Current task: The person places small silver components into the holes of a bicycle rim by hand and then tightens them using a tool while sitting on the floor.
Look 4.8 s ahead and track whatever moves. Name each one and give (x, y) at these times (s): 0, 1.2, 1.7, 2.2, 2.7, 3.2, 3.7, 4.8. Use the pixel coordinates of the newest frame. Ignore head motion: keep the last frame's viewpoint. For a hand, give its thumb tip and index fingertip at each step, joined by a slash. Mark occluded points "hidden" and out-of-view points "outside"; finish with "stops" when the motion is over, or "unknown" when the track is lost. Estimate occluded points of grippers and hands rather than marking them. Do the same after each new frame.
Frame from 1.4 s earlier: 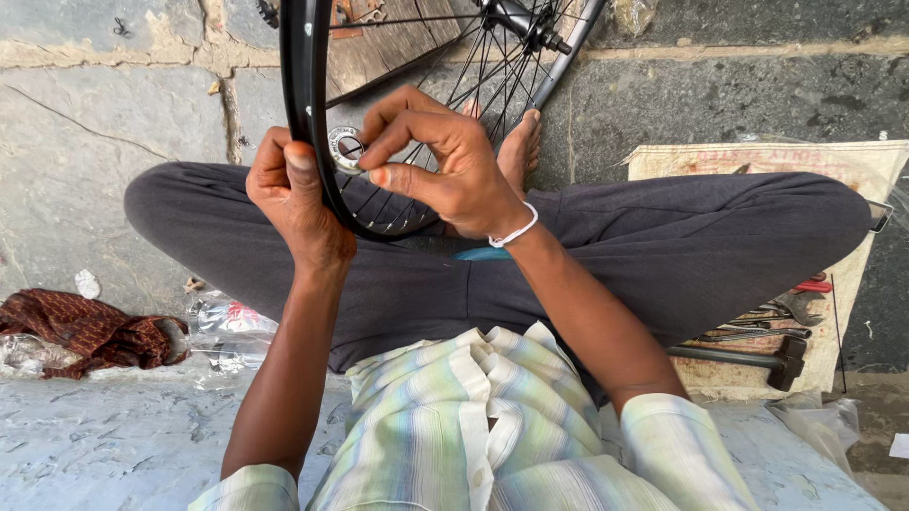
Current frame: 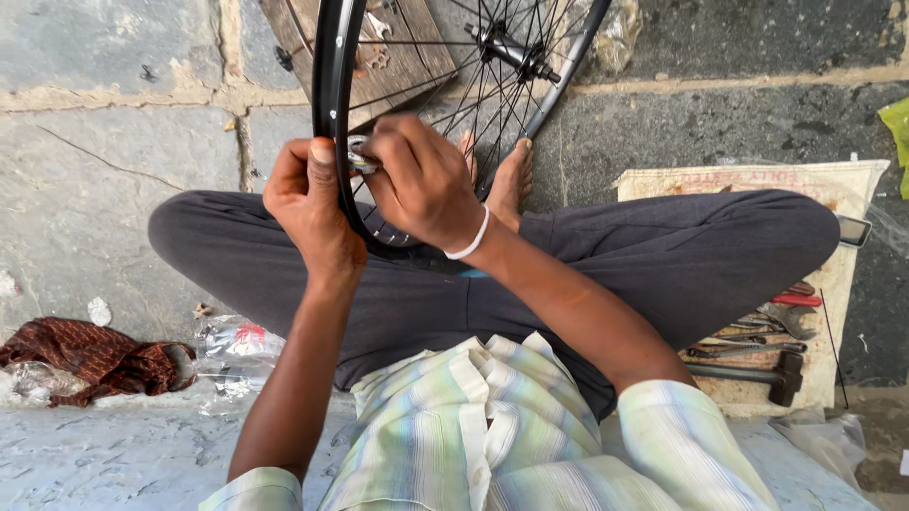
round silver spoke wrench: (361, 155) (393, 158) (352, 153) (351, 148) (351, 157) stops
left hand: (310, 139)/(330, 148) (321, 175)/(352, 189) (312, 156)/(330, 156) (306, 152)/(330, 149) (315, 154)/(319, 139) (314, 161)/(331, 159) (316, 157)/(326, 149) (310, 160)/(327, 157)
right hand: (367, 159)/(369, 142) (385, 187)/(404, 140) (368, 169)/(350, 133) (353, 172)/(355, 128) (354, 148)/(353, 151) (362, 159)/(346, 142) (351, 167)/(328, 141) (366, 177)/(356, 160)

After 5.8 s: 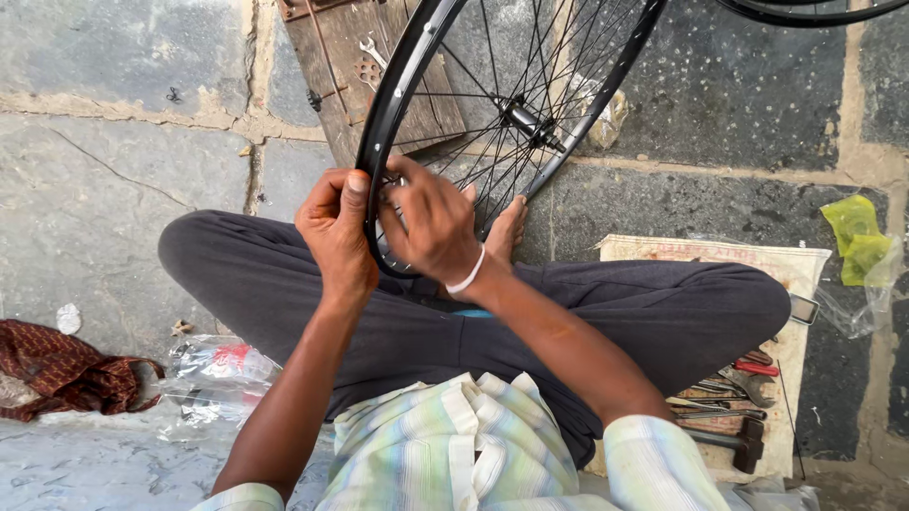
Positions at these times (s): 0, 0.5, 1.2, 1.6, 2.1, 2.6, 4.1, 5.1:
round silver spoke wrench: (391, 185) (389, 174) (405, 169) (391, 178) (396, 182) (430, 181) (389, 185) (393, 193)
left hand: (355, 169)/(366, 176) (356, 170)/(374, 170) (366, 172)/(362, 152) (362, 179)/(370, 175) (357, 168)/(367, 161) (369, 192)/(377, 216) (353, 182)/(360, 174) (337, 164)/(375, 167)
right hand: (378, 194)/(391, 185) (378, 200)/(393, 181) (389, 187)/(415, 163) (401, 221)/(385, 156) (391, 210)/(401, 182) (426, 191)/(432, 163) (390, 192)/(395, 137) (384, 212)/(399, 191)

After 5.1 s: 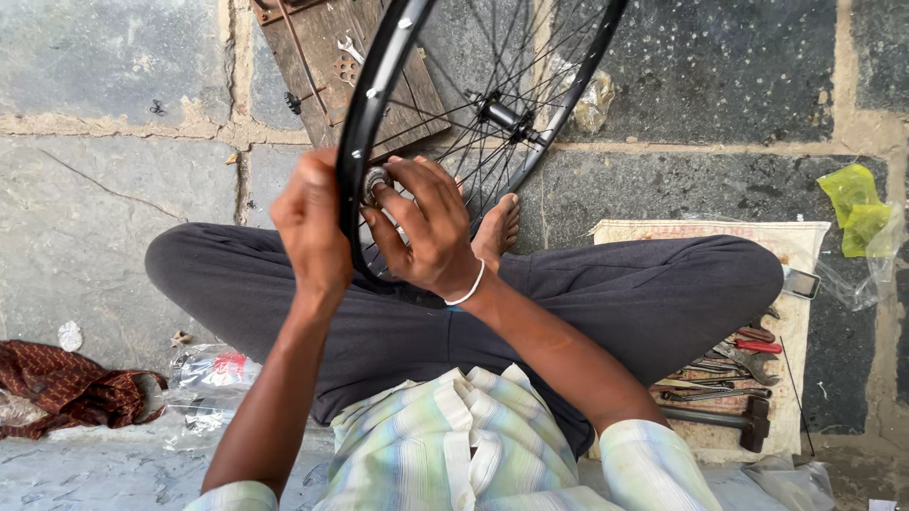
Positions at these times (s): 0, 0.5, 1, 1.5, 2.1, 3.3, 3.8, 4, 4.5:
black spoked bicycle wheel: (498, 114) (517, 104) (523, 104) (530, 105) (525, 111) stops
round silver spoke wrench: (376, 185) (381, 157) (374, 160) (373, 161) (376, 167) (374, 162) stops
left hand: (315, 159)/(357, 159) (341, 157)/(349, 174) (330, 154)/(352, 151) (344, 162)/(359, 155) (346, 166)/(368, 151) (334, 154)/(351, 140) (326, 144)/(342, 149) (327, 146)/(343, 150) (340, 150)/(355, 147)
right hand: (369, 205)/(382, 182) (376, 184)/(380, 122) (370, 171)/(375, 123) (368, 179)/(383, 129) (369, 183)/(398, 172) (364, 173)/(379, 144) (358, 177)/(372, 135) (363, 159)/(388, 168) (371, 179)/(379, 149)

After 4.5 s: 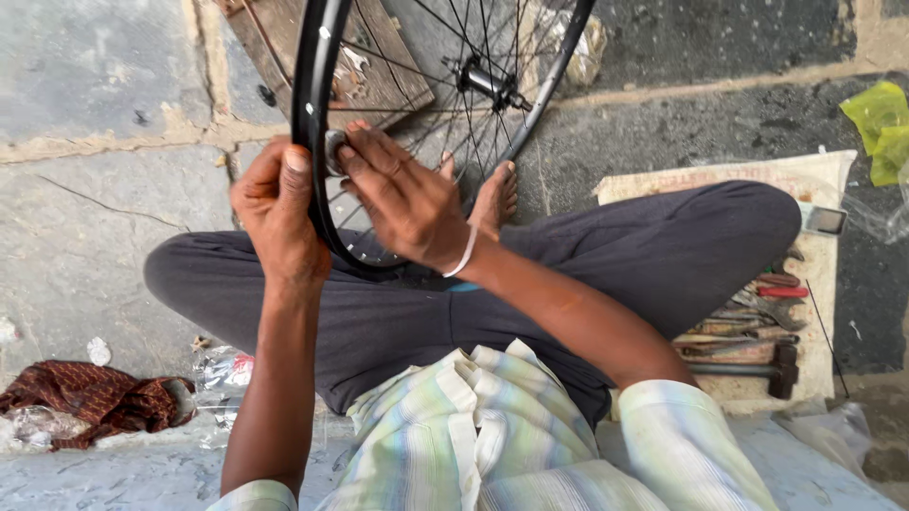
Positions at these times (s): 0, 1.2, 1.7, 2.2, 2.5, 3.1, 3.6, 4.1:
black spoked bicycle wheel: (481, 81) (485, 79) (476, 85) (479, 88) (477, 76) (443, 87) (431, 93) (430, 79)
round silver spoke wrench: (335, 150) (340, 151) (337, 150) (336, 153) (332, 152) (358, 185) (328, 195) (326, 194)
left hand: (302, 148)/(321, 143) (302, 158)/(316, 157) (292, 152)/(298, 134) (301, 155)/(310, 152) (293, 146)/(317, 141) (288, 202)/(328, 215) (281, 194)/(304, 186) (286, 201)/(305, 191)
right hand: (341, 174)/(339, 141) (339, 166)/(346, 144) (344, 177)/(339, 125) (333, 175)/(322, 137) (337, 183)/(345, 151) (359, 195)/(354, 168) (340, 205)/(337, 184) (343, 196)/(338, 182)

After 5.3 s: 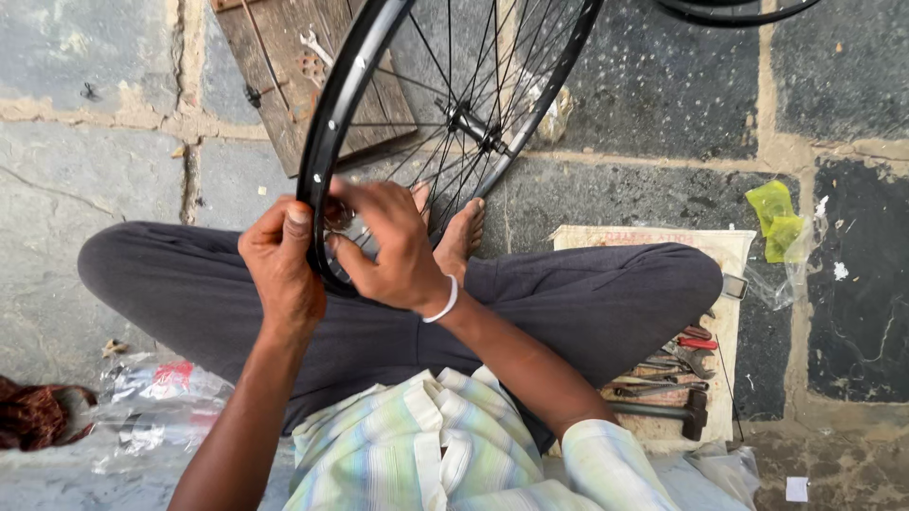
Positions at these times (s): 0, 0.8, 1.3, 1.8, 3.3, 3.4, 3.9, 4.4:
round silver spoke wrench: (338, 213) (336, 204) (345, 214) (343, 203) (355, 199) (344, 196) (354, 203) (355, 195)
left hand: (298, 204)/(325, 206) (299, 201)/(327, 191) (305, 203)/(321, 201) (310, 203)/(333, 189) (313, 188)/(341, 187) (316, 196)/(342, 187) (324, 192)/(344, 197) (322, 192)/(335, 194)
right hand: (342, 237)/(340, 180) (339, 244)/(344, 218) (342, 230)/(356, 211) (347, 245)/(355, 214) (345, 218)/(358, 209) (348, 215)/(360, 195) (350, 214)/(366, 208) (354, 209)/(362, 176)

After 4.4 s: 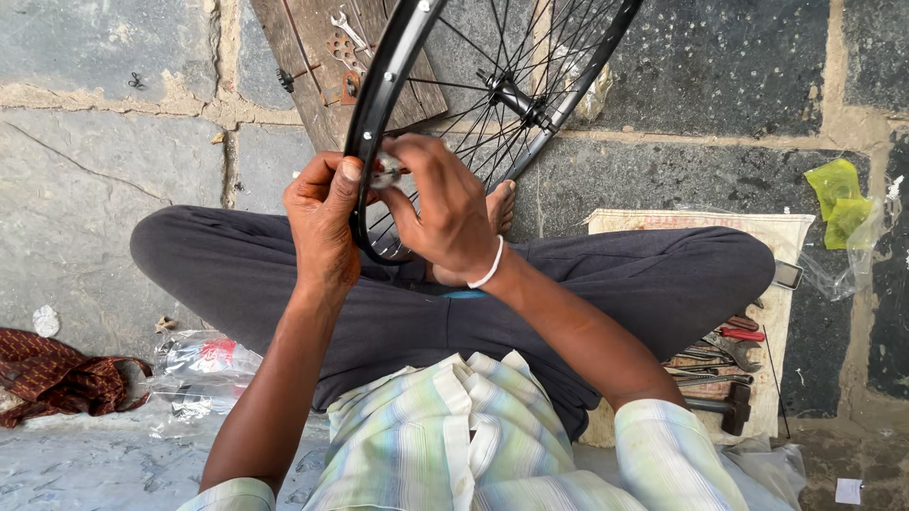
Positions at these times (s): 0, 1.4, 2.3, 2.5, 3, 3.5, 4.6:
black spoked bicycle wheel: (511, 97) (515, 100) (536, 99) (536, 101) (540, 107) (539, 107) (529, 103)
right hand: (384, 185)/(392, 150) (377, 187)/(386, 153) (383, 199)/(389, 161) (385, 187)/(400, 177) (400, 205)/(400, 175) (404, 183)/(408, 166) (371, 183)/(379, 164)

